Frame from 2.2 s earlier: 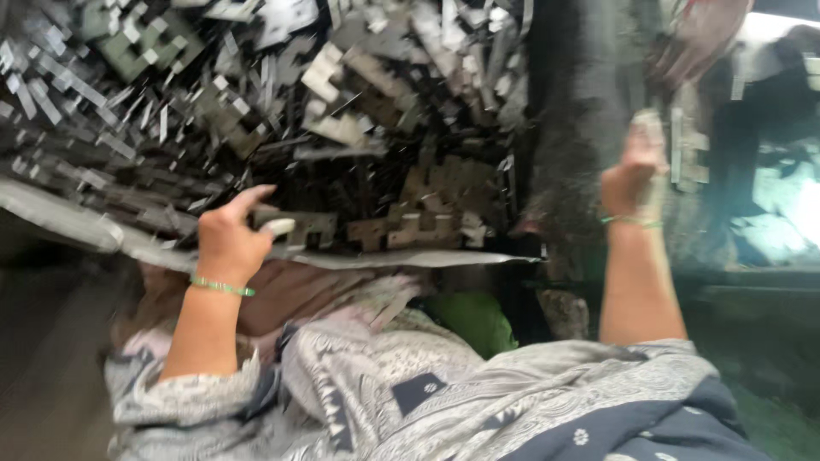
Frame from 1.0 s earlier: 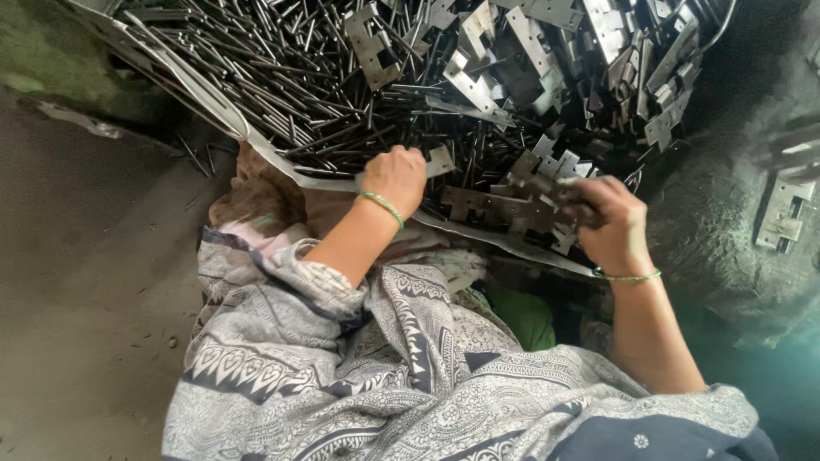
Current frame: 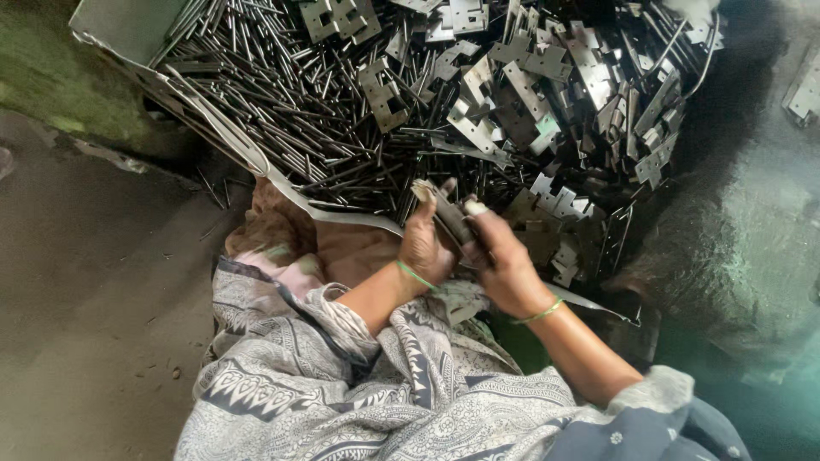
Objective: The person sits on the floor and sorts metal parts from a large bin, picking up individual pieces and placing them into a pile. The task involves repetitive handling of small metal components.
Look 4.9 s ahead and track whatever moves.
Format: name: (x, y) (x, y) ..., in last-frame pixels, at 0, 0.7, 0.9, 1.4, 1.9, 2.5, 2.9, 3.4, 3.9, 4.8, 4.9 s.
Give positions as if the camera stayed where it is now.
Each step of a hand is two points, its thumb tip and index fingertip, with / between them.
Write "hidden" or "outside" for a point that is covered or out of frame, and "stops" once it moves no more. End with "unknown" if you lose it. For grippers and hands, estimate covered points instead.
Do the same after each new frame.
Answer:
notched steel hinge plate: (446, 215) (810, 240) (752, 203) (757, 222) (757, 222) hidden hidden hidden hidden hidden hidden
dark steel hinge plate: (459, 225) (811, 244) (755, 206) (760, 224) (760, 224) hidden hidden hidden hidden hidden hidden
shiny steel hinge plate: hidden (470, 131) (463, 137) (329, 151) (429, 154) (368, 164) (450, 179) (777, 207) (738, 199) stops
dark steel hinge plate: hidden hidden hidden (523, 124) (552, 185) (548, 176) (464, 199) (777, 209) (741, 201) stops
notched steel hinge plate: (382, 96) (382, 96) (382, 96) (382, 96) (382, 96) (382, 96) (382, 96) (382, 96) (388, 148) (387, 99) (379, 95)
notched steel hinge plate: (527, 92) (527, 92) (527, 92) (527, 92) (527, 92) (527, 92) (527, 92) (527, 92) (519, 90) (545, 206) (547, 205)
left hand: (435, 194)/(457, 187) (443, 152)/(451, 148) (444, 163)/(462, 153) (305, 116)/(307, 109) (422, 159)/(424, 151) (377, 139)/(384, 135) (467, 188)/(476, 178) (409, 139)/(390, 119) (394, 152)/(388, 134) (391, 107)/(393, 93) (391, 94)/(382, 89)
right hand: (476, 255)/(476, 215) (778, 240)/(815, 204) (726, 219)/(749, 194) (513, 139)/(551, 119) (559, 194)/(554, 171) (551, 213)/(559, 174) (487, 235)/(482, 189) (751, 233)/(785, 189) (529, 124)/(536, 86) (567, 215)/(559, 190) (575, 211)/(566, 191)

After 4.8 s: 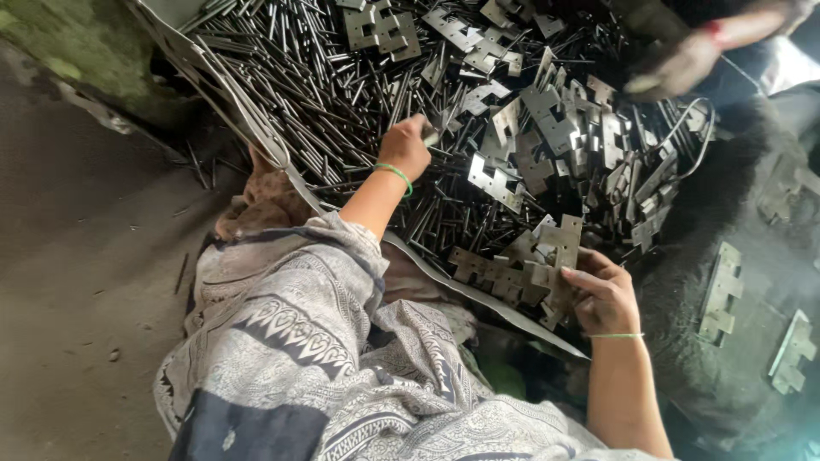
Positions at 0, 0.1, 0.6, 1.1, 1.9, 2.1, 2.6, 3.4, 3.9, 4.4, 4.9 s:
notched steel hinge plate: (424, 132) (418, 127) (414, 195) (481, 237) (726, 311) (726, 311) hidden hidden hidden hidden hidden
notched steel hinge plate: (561, 262) (562, 262) (547, 249) (493, 249) (728, 314) (728, 314) hidden hidden hidden hidden hidden
shiny steel hinge plate: (495, 182) (495, 182) (495, 182) (495, 182) (504, 181) (482, 179) (406, 148) (435, 175) (461, 224) (584, 228) (727, 292)
notched steel hinge plate: hidden hidden hidden hidden (536, 170) (536, 170) (532, 167) (561, 241) (530, 215) (584, 232) (729, 295)
left hand: (422, 139)/(428, 127) (426, 128)/(418, 122) (423, 179)/(435, 174) (472, 243)/(491, 239) (487, 182)/(480, 170) (467, 171)/(463, 162) (424, 146)/(424, 132) (448, 188)/(453, 179) (470, 224)/(484, 199) (508, 222)/(516, 189) (492, 213)/(496, 183)
right hand: (568, 273)/(564, 249) (575, 271)/(570, 251) (535, 262)/(547, 241) (492, 289)/(488, 247) (607, 243)/(611, 216) (554, 213)/(549, 179) (548, 193)/(533, 173) (563, 276)/(572, 244) (521, 252)/(538, 230) (600, 271)/(605, 246) (705, 315)/(720, 297)

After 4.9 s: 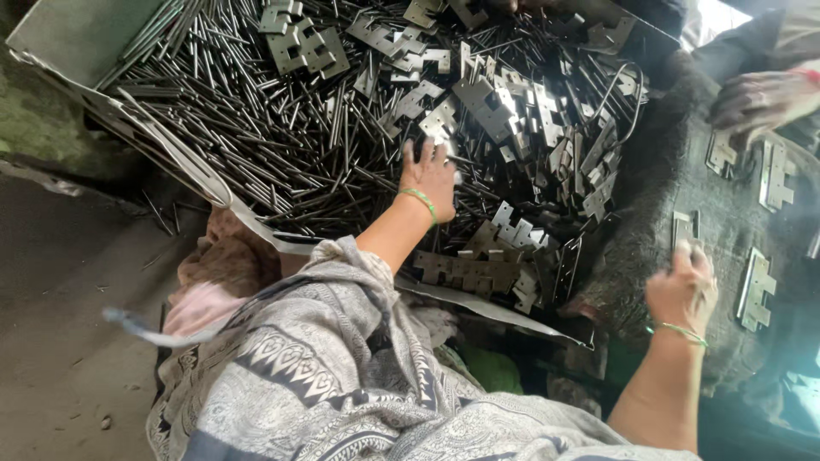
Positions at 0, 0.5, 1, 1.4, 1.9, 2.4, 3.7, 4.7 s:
shiny steel hinge plate: (438, 128) (366, 187) (388, 209) (385, 245) (389, 232) (373, 212) (675, 243) hidden
grey steel hinge plate: (487, 110) (487, 110) (487, 110) (475, 92) (463, 122) (492, 211) (677, 245) hidden
dark steel hinge plate: hidden hidden hidden (331, 214) (331, 214) (331, 214) (382, 199) (396, 186)
notched steel hinge plate: hidden hidden hidden hidden hidden hidden (469, 247) (561, 226)
left hand: (444, 202)/(443, 170) (354, 173)/(349, 156) (376, 212)/(385, 197) (395, 245)/(395, 239) (393, 242)/(402, 235) (383, 189)/(396, 184) (365, 197)/(375, 199) (396, 183)/(407, 176)
right hand: (670, 265)/(682, 245) (457, 196)/(456, 172) (443, 172)/(446, 157) (469, 132)/(473, 93) (487, 143)/(489, 138) (503, 249)/(506, 218) (482, 275)/(463, 250) (564, 253)/(569, 224)

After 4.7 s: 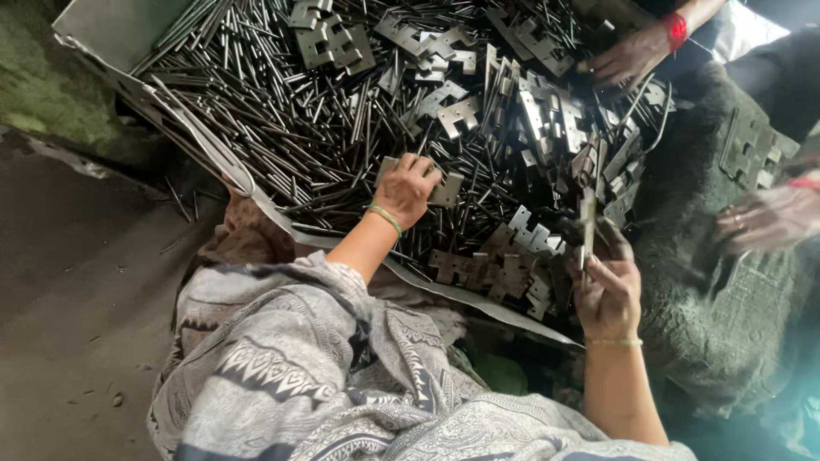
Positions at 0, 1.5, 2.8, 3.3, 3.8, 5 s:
bent metal rod rake: hidden hidden hidden (424, 95) outside (401, 67)
dark steel hinge plate: (423, 182) (633, 233) hidden hidden hidden hidden
notched steel hinge plate: (587, 230) (637, 236) hidden hidden hidden hidden
left hand: (421, 180)/(432, 173) (480, 240)/(476, 201) (255, 194)/(245, 182) (405, 271)/(402, 242) (331, 161)/(312, 133) (332, 160)/(296, 123)
right hand: (589, 257)/(595, 228) (632, 258)/(645, 235) (522, 225)/(508, 203) (387, 190)/(400, 139) (395, 48)/outside (458, 129)/(447, 65)

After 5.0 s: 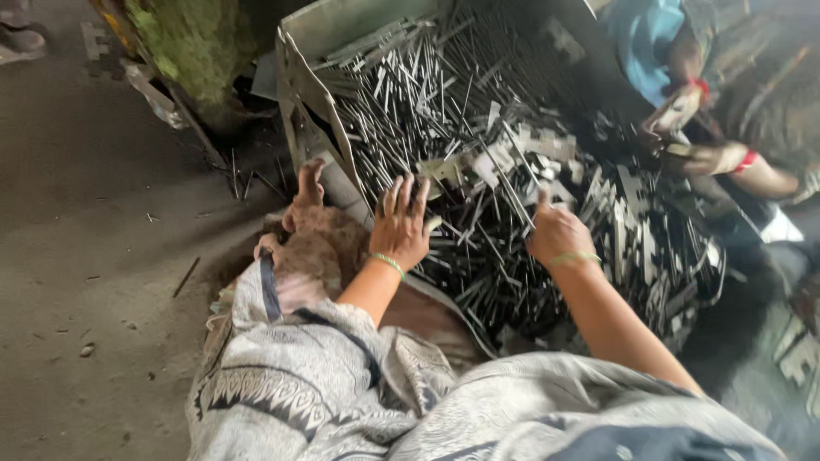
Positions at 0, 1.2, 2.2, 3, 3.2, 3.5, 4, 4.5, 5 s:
bent metal rod rake: (515, 173) (513, 208) (542, 277) (585, 228) (584, 268) (566, 200) (518, 176) (617, 311) (643, 357)
left hand: (435, 220)/(424, 181) (437, 232)/(425, 179) (431, 228)/(424, 177) (426, 229)/(414, 192) (428, 233)/(415, 195) (429, 231)/(418, 199) (425, 226)/(418, 192) (434, 233)/(424, 192) (424, 230)/(420, 202)
right hand: (542, 238)/(553, 187) (536, 248)/(539, 205) (566, 349)/(567, 313) (568, 277)/(595, 252) (574, 316)/(604, 291) (544, 243)/(562, 237) (546, 221)/(534, 180) (638, 389)/(647, 338) (610, 425)/(636, 387)

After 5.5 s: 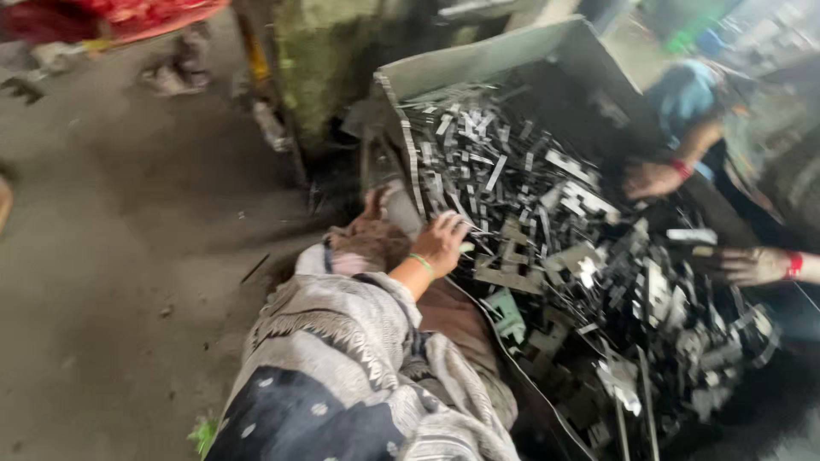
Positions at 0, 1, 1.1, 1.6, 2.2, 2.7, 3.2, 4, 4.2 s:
bent metal rod rake: (632, 410) (446, 177) (420, 169) (508, 183) stops
greenish steel hinge plate: (505, 315) (505, 315) (505, 315) (505, 315) (495, 274) (544, 281) (509, 214) (489, 299) (500, 283)
dark steel hinge plate: hidden hidden hidden hidden (579, 382) (570, 379) (586, 388) (614, 380) (627, 403)
left hand: (470, 251)/(468, 228) (435, 260)/(436, 239) (414, 243)/(415, 224) (464, 226)/(465, 209) (486, 263)/(489, 248) (537, 272)/(560, 269) (497, 181)/(508, 181) (486, 295)/(484, 293) (493, 284)/(494, 282)
right hand: (583, 418)/(611, 390) (462, 244)/(479, 229) (436, 231)/(456, 216) (542, 350)/(552, 323) (571, 392)/(582, 384) (551, 382)/(568, 377) (575, 393)/(592, 374) (608, 395)/(638, 393) (630, 413)/(641, 392)

